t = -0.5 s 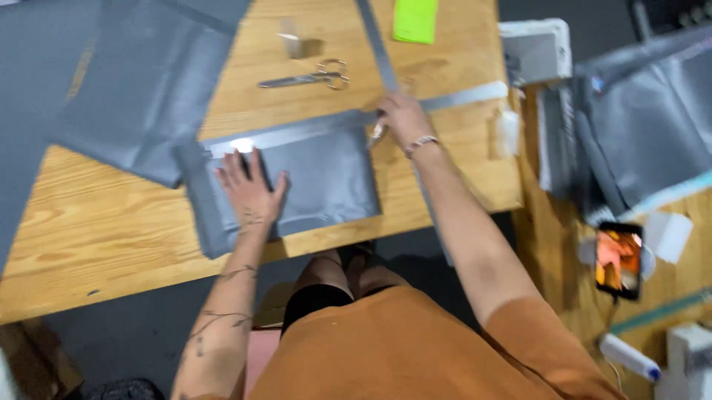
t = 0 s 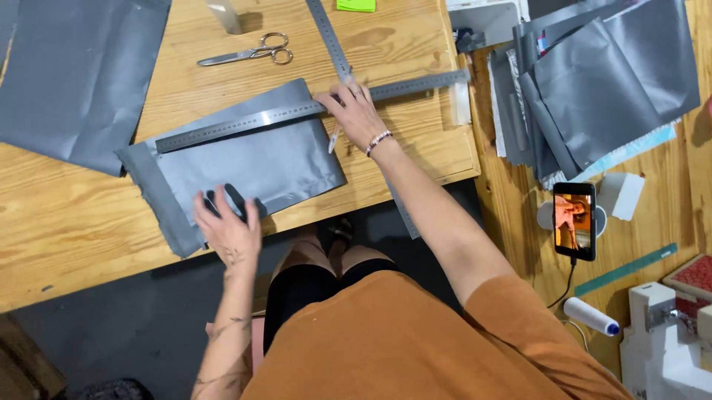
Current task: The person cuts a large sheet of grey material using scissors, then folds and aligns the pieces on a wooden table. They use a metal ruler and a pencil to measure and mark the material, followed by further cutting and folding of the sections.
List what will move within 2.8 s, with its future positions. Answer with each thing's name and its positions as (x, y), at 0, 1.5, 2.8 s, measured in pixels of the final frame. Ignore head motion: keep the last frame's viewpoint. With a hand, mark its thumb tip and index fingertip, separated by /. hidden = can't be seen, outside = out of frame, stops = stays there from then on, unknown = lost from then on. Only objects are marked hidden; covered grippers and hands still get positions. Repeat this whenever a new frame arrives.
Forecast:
long metal ruler: (311, 109) (308, 184) (303, 184)
orange pen: (336, 132) (340, 194) (337, 199)
left hand: (249, 201)/(219, 185) (220, 223)/(192, 221) (225, 213)/(184, 213)
right hand: (330, 111)/(321, 99) (338, 183)/(315, 174) (327, 184)/(319, 185)

